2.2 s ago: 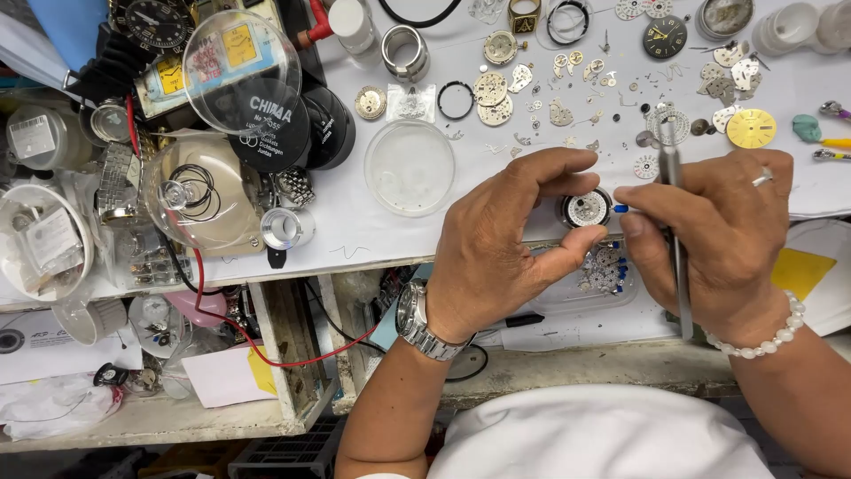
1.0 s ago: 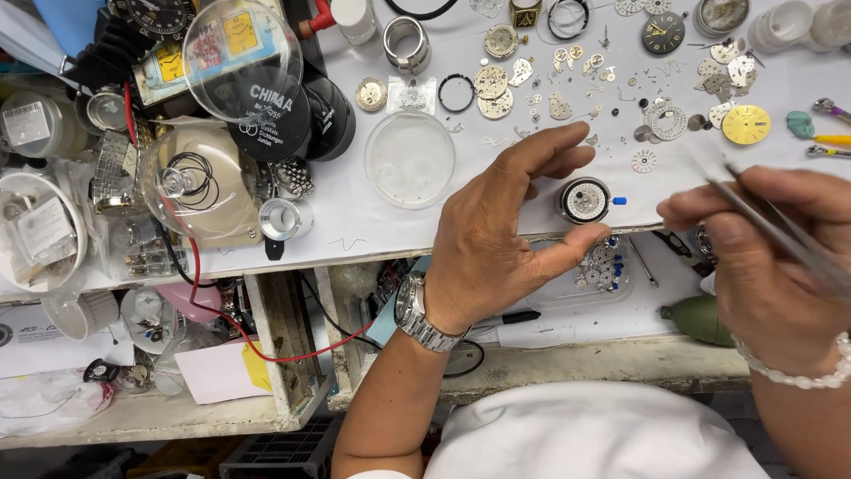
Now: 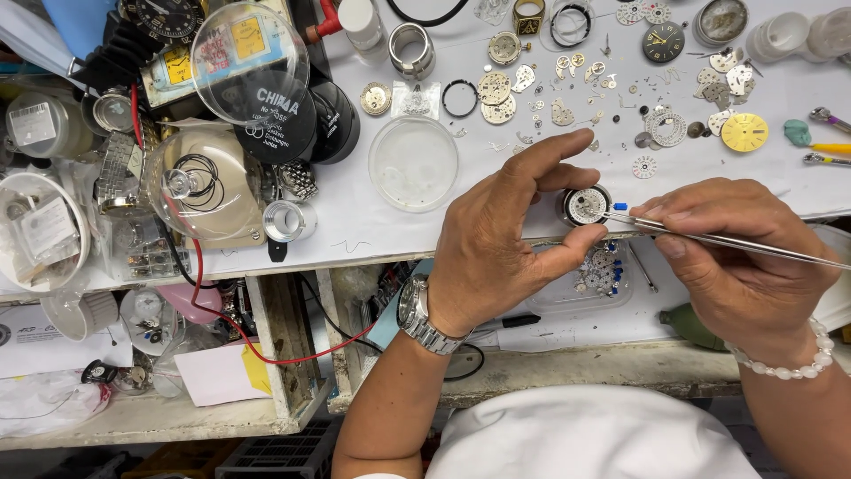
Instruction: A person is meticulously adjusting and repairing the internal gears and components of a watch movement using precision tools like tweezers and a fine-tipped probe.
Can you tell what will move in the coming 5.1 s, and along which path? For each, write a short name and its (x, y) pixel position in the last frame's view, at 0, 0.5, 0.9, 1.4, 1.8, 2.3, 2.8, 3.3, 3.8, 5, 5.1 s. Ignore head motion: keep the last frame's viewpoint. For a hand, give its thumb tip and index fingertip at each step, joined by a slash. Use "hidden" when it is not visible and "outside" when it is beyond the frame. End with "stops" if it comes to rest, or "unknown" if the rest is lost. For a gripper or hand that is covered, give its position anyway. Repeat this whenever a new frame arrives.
metal tweezers: (738, 242) (742, 242) (762, 231) (759, 197) (710, 185) (760, 238) (743, 247) (778, 254) (688, 241) (738, 271) (754, 276)
watch movement in round black holder: (586, 205) (587, 205) (586, 204) (571, 214) (573, 222) (584, 204) (587, 208) (592, 218) stops
small thin metal plate: (586, 205) (588, 205) (622, 190) (605, 155) (586, 149) hidden hidden hidden hidden hidden hidden
left hand: (598, 227)/(579, 144) (598, 227)/(578, 144) (605, 233)/(572, 137) (586, 236)/(534, 135) (589, 251)/(543, 154) (598, 228)/(558, 145) (601, 229)/(570, 143) (608, 239)/(583, 157) stops
right hand: (659, 236)/(672, 220) (659, 232)/(674, 222) (712, 227)/(731, 213) (653, 181)/(666, 168) (617, 175)/(624, 165) (680, 227)/(707, 205) (669, 234)/(687, 221) (709, 242)/(718, 216) (629, 220)/(632, 200) (680, 247)/(693, 222) (684, 251)/(699, 232)

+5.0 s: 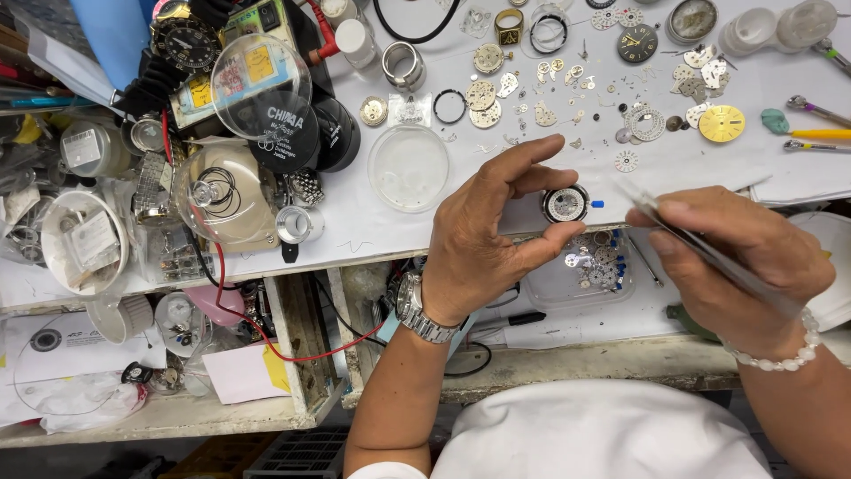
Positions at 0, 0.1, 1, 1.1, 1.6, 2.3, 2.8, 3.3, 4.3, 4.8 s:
metal tweezers: (711, 253) (727, 257) (733, 251) (734, 250) (732, 249) (729, 240) (730, 240) (731, 240) (750, 221) (824, 178)
thin numbered date ring: (565, 204) (565, 204) (565, 204) (565, 204) (565, 204) (565, 204) (565, 204) (565, 204) (573, 207) (646, 157)
left hand: (584, 225)/(550, 148) (583, 227)/(551, 151) (590, 228)/(565, 160) (589, 228)/(564, 159) (590, 226)/(568, 157) (590, 226)/(568, 157) (589, 225)/(571, 159) (585, 225)/(570, 160) (582, 223)/(580, 192) (585, 218)/(555, 138)
right hand: (657, 232)/(668, 208) (662, 237)/(674, 218) (669, 237)/(664, 223) (660, 234)/(666, 220) (668, 236)/(666, 222) (665, 230)/(667, 216) (668, 229)/(666, 218) (667, 233)/(668, 219) (671, 220)/(675, 202) (767, 175)/(753, 157)

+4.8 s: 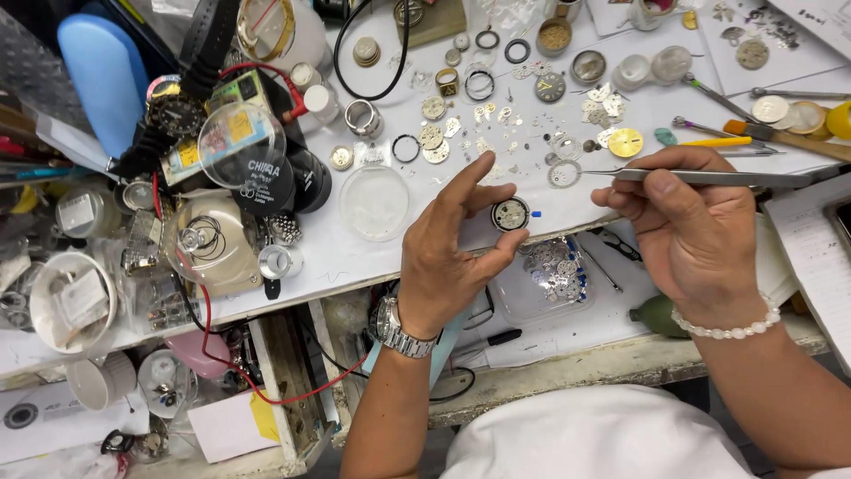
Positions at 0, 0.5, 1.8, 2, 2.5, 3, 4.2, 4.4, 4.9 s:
metal tweezers: (698, 177) (702, 162) (620, 87) (550, 90) outside (460, 24) (661, 240) (641, 245) (629, 235)
thin numbered date ring: (564, 174) (573, 152) (535, 106) (444, 143) (428, 56) (377, 113) (402, 99) stops
left hand: (524, 229)/(484, 164) (528, 228)/(479, 157) (534, 278)/(485, 276) (531, 282)/(478, 277) (528, 279)/(477, 278) (524, 277)/(474, 274) (530, 223)/(469, 163) stops
right hand: (657, 179)/(647, 167) (657, 158)/(651, 151) (640, 90)/(630, 73) (526, 97)/(524, 83) outside/(494, 7) (420, 61)/(426, 65) (626, 216)/(633, 201) (619, 220)/(614, 213) (612, 207)/(602, 205)

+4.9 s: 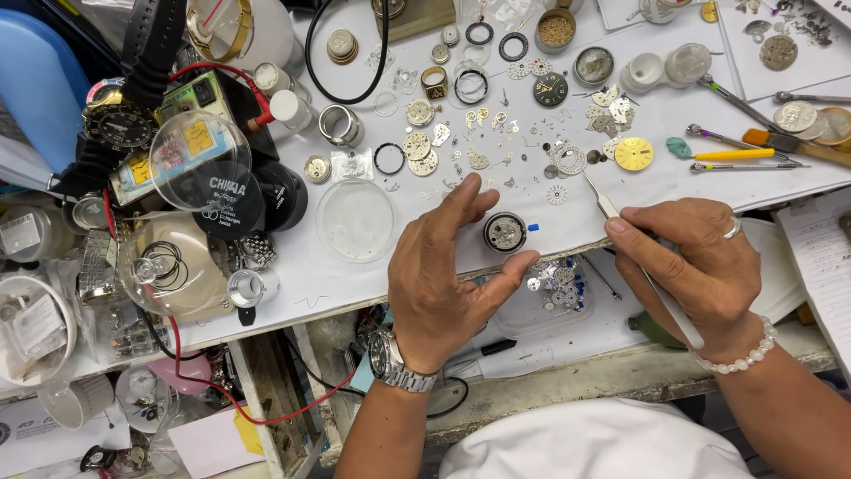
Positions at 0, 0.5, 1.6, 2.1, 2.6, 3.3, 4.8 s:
metal tweezers: (644, 261) (689, 261) (740, 265) (603, 374) (604, 368) (601, 363) (636, 335)
white numbered date ring: (569, 158) (569, 158) (582, 244) (510, 397) (506, 391) (503, 389) (529, 423)
left hand: (535, 247)/(467, 186) (535, 249)/(468, 188) (545, 321)/(452, 233) (452, 415)/(491, 352) (469, 401)/(501, 348) (474, 400)/(498, 343) (497, 421)/(521, 373)
right hand: (624, 227)/(615, 228) (656, 233)/(668, 225) (689, 264)/(685, 249) (588, 382)/(573, 367) (577, 379)/(564, 370) (574, 374)/(561, 366) (629, 341)/(612, 325)

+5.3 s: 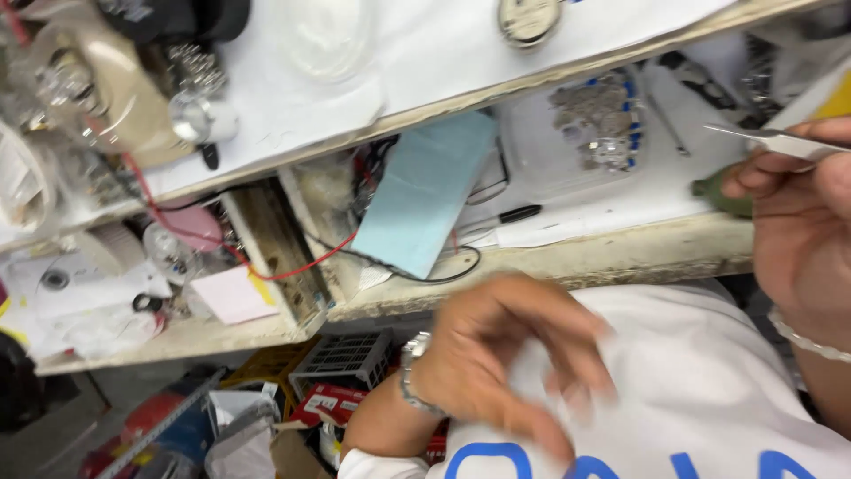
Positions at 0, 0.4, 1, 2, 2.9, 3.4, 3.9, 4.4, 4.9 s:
metal tweezers: (791, 144) outside (746, 166) (744, 115) (748, 83) (771, 79) (820, 65) (812, 67) (798, 61)
watch movement in round black holder: (529, 16) (529, 16) (529, 16) (529, 16) (529, 16) (544, 1) (537, 6) outside outside
white numbered date ring: (532, 244) (535, 193) (525, 43) outside outside outside outside outside outside
left hand: (557, 434)/(597, 326) (567, 215)/(484, 138) (586, 76)/outside (584, 77)/outside (573, 49)/outside (587, 11)/outside (565, 18)/outside (585, 35)/outside (584, 37)/outside
right hand: (831, 166)/(809, 132) outside (692, 123)/(700, 115) (710, 81)/(712, 78) (723, 54)/(717, 53) (738, 45)/(747, 49) (790, 11)/(793, 17) (783, 13)/(770, 7) (771, 14)/(763, 16)

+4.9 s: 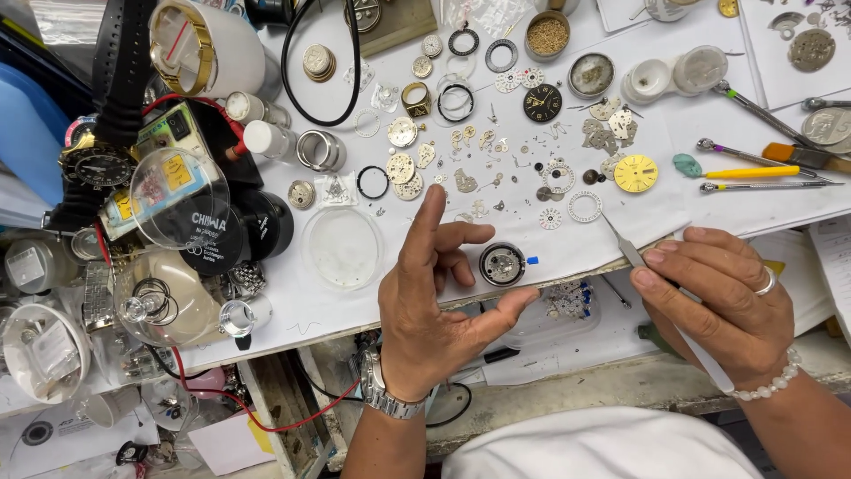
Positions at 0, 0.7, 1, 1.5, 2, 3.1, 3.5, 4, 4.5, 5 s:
metal tweezers: (668, 302) (668, 303) (668, 304) (671, 305) (675, 289) (652, 281) (670, 270) (686, 268) (672, 270) (699, 313)
white numbered date ring: (558, 177) (558, 177) (558, 177) (558, 177) (558, 177) (559, 176) (581, 164) (597, 158) (572, 172) (565, 174)
right hand: (646, 266)/(639, 275) (647, 267)/(639, 274) (648, 266)/(639, 275) (651, 267)/(646, 275) (640, 251)/(639, 253) (631, 244)/(619, 250) (647, 236)/(646, 246) (659, 228)/(663, 246) (643, 237)/(640, 243) (668, 280)/(673, 279)

